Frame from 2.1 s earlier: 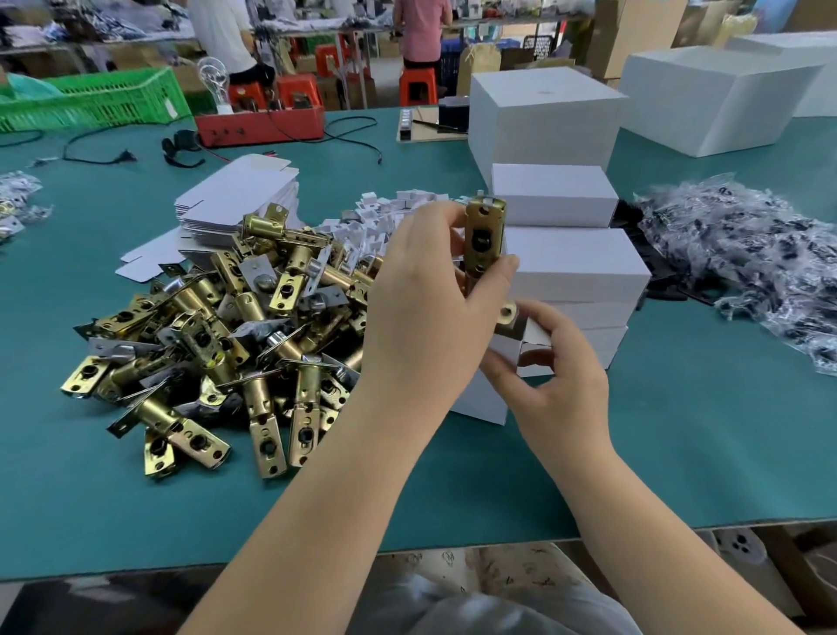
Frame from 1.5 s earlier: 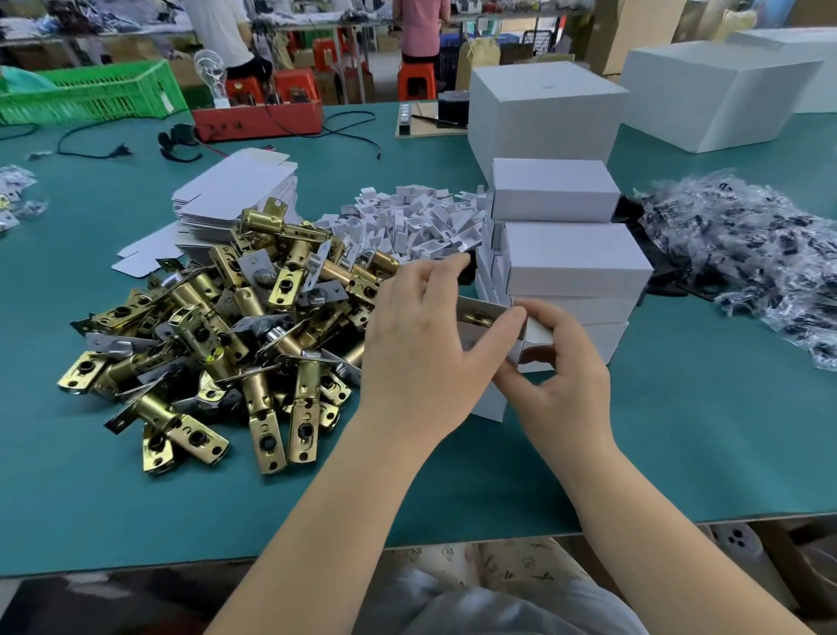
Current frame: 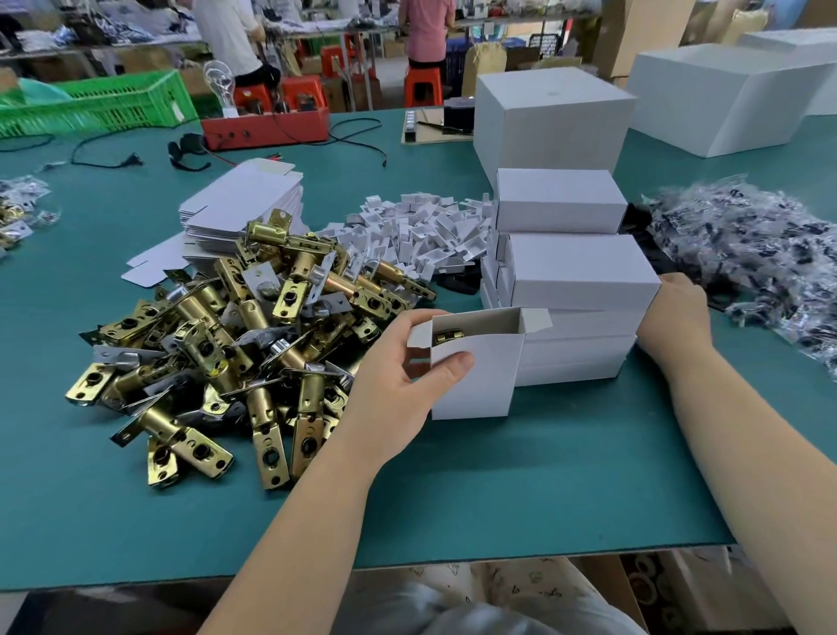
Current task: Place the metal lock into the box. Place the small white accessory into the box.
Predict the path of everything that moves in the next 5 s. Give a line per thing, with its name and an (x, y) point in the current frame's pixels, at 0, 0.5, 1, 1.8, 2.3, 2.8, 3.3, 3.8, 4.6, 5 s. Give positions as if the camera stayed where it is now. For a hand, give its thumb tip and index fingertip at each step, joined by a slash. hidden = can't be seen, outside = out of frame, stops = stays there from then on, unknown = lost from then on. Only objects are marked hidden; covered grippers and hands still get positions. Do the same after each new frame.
flat black plate: hidden hidden (656, 249) (481, 308) (462, 318) hidden hidden hidden hidden hidden
left hand: (471, 355)/(462, 314) (474, 359)/(464, 317) (475, 357)/(462, 313) (474, 356)/(458, 307) (469, 353)/(453, 308) (464, 348)/(455, 307) (425, 255)/(430, 261) (396, 241)/(405, 235) (491, 278)/(495, 287) (511, 297)/(501, 281)
right hand: (634, 305)/(632, 321) (647, 295)/(641, 293) (638, 279)/(665, 241) (490, 308)/(491, 308) (484, 315)/(482, 329) (484, 330)/(477, 332) (491, 344)/(497, 317) (497, 350)/(497, 321) (499, 349)/(529, 305) (502, 350)/(520, 310)

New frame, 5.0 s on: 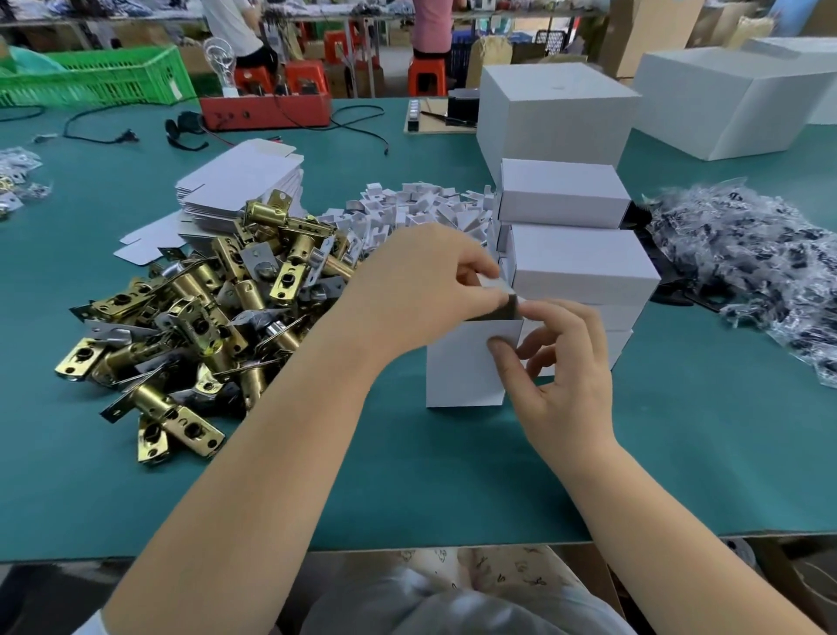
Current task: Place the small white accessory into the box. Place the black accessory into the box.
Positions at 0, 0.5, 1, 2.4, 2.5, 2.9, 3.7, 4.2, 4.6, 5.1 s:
small white cardboard box: (469, 355) (471, 352) (470, 351) (472, 373) (470, 373) (471, 371) (470, 359) (470, 357) (471, 365) (468, 366)
clear plastic packet of screws: hidden hidden (726, 307) (476, 283) (474, 290) (492, 304) hidden hidden hidden hidden
left hand: (512, 287)/(502, 271) (480, 336)/(476, 291) (477, 327)/(473, 286) (470, 349)/(462, 296) (469, 353)/(464, 299) (469, 349)/(466, 291) (438, 324)/(431, 274) (421, 290)/(436, 268) (444, 321)/(468, 271) (442, 320)/(458, 304)
right hand: (500, 339)/(520, 299) (721, 264)/(725, 246) (728, 314)/(738, 318) (492, 268)/(476, 265) (490, 269)/(473, 259) (506, 285)/(492, 291) (549, 358)/(547, 325) (507, 354)/(497, 290) (505, 318)/(540, 235) (498, 320)/(475, 303)

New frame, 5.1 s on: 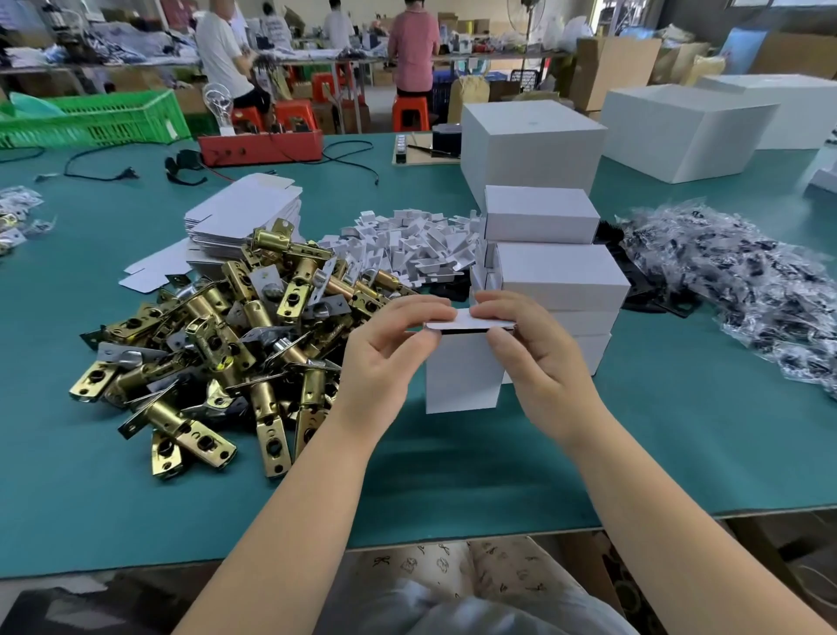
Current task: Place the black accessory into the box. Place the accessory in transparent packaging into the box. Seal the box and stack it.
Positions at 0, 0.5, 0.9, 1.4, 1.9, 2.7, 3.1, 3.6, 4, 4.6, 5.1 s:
small white cardboard box: (464, 364) (465, 364) (466, 363) (464, 363) (465, 359) (504, 264) (562, 245) (564, 257) stops
white folding cardboard box: (245, 204) (245, 204) (245, 204) (245, 204) (245, 204) (245, 204) (245, 204) (245, 204) (265, 186) (289, 127) (420, 304)
left hand: (439, 328)/(453, 313) (447, 339)/(462, 300) (448, 319)/(469, 297) (440, 323)/(462, 305) (458, 361)/(479, 303) (456, 254)/(448, 234) (524, 252)/(509, 213) (364, 208)/(377, 213) (286, 212)/(255, 208) (235, 142)/(240, 129) (407, 371)/(396, 285)
right hand: (489, 324)/(468, 311) (480, 330)/(466, 304) (487, 314)/(468, 302) (491, 329)/(468, 309) (479, 356)/(486, 302) (546, 274)/(583, 226) (619, 240)/(615, 200) (484, 315)/(470, 302) (383, 388)/(366, 377) (400, 367)/(379, 355) (429, 359)/(437, 298)

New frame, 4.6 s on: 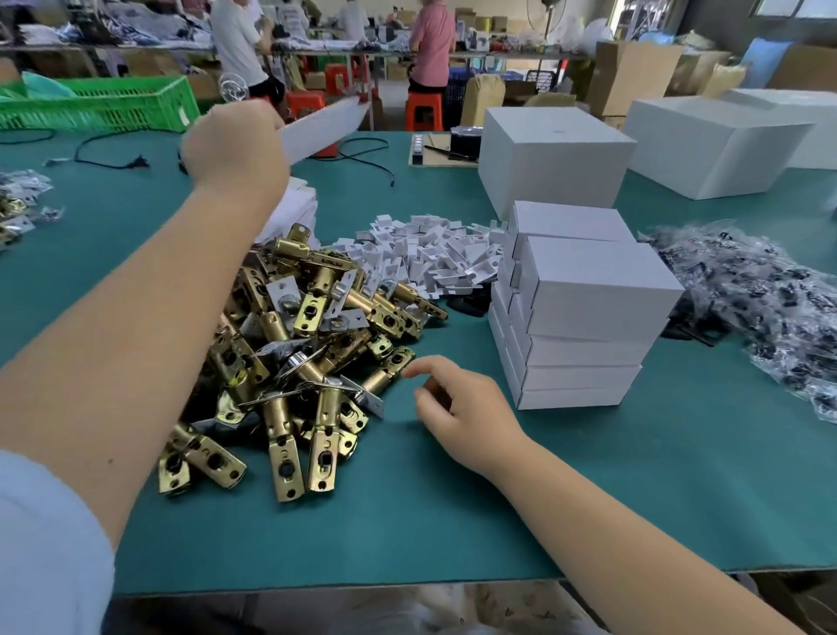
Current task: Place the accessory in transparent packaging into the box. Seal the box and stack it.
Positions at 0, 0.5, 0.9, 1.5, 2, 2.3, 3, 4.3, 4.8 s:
white folding cardboard box: (314, 131) (451, 335) (455, 326) (473, 337) (482, 331) (490, 353) (481, 357) (488, 353) (488, 417)
left hand: (256, 144)/(261, 130) (427, 396)/(421, 306) (444, 417)/(450, 343) (477, 369)/(458, 345) (486, 376)/(461, 335) (483, 421)/(466, 337) (475, 401)/(473, 380) (522, 397)/(472, 316) (446, 352)/(420, 291)
right hand: (418, 388)/(397, 374) (451, 384)/(465, 323) (472, 400)/(498, 317) (475, 392)/(499, 333) (481, 369)/(459, 418) (456, 418)/(454, 376) (515, 414)/(524, 326) (509, 313)/(489, 336) (493, 369)/(514, 293)

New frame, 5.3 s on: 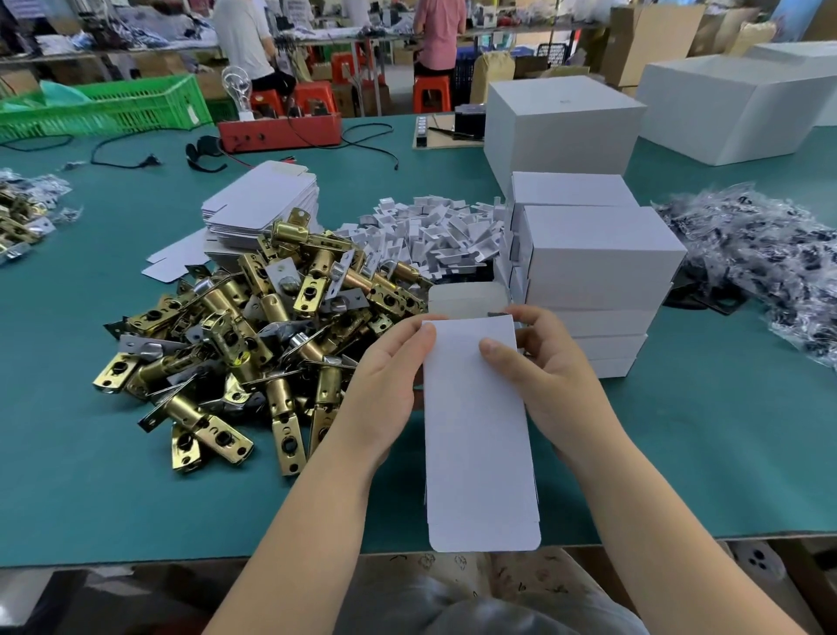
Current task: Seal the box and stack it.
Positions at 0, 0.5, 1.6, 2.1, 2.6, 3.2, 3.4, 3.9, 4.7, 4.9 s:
white folding cardboard box: (477, 412) (464, 404) (492, 429) (410, 336) (403, 334) (414, 339) (418, 341) (427, 344) (467, 347) (489, 348)
left hand: (435, 331)/(462, 327) (447, 343)/(456, 310) (417, 317)/(448, 311) (469, 409)/(468, 338) (446, 376)/(443, 318) (453, 380)/(446, 315) (456, 387)/(452, 332) (472, 386)/(474, 348) (478, 368)/(447, 334) (464, 345)/(468, 321)
right hand: (482, 343)/(494, 311) (499, 335)/(517, 339) (483, 343)/(480, 319) (486, 335)/(493, 346) (491, 321)/(446, 328) (494, 332)/(461, 343) (498, 329)/(459, 340) (475, 331)/(441, 351) (482, 400)/(463, 330) (484, 374)/(483, 344)

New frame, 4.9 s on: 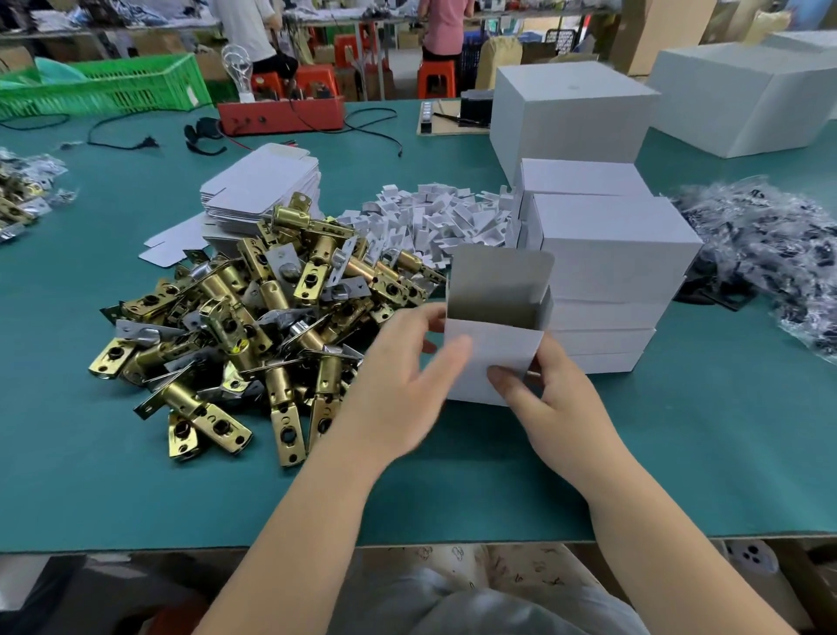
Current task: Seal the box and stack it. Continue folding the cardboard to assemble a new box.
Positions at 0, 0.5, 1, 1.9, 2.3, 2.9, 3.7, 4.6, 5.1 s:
brass door latch: hidden hidden (385, 192) (506, 327) (524, 324) (526, 323) (522, 316) stops
left hand: (469, 337)/(473, 312) (401, 280)/(403, 269) (404, 186)/(390, 199) (478, 246)/(473, 249) (423, 222)/(424, 203) (399, 220)/(411, 219) (486, 291)/(522, 255) (495, 352)/(476, 257) (491, 359)/(460, 307)
right hand: (489, 367)/(489, 336) (495, 366)/(497, 337) (483, 372)/(503, 356) (484, 368)/(503, 365) (495, 365)/(511, 342) (492, 367)/(509, 340) (498, 362)/(511, 357) (705, 270)/(692, 264) (681, 281)/(681, 287)

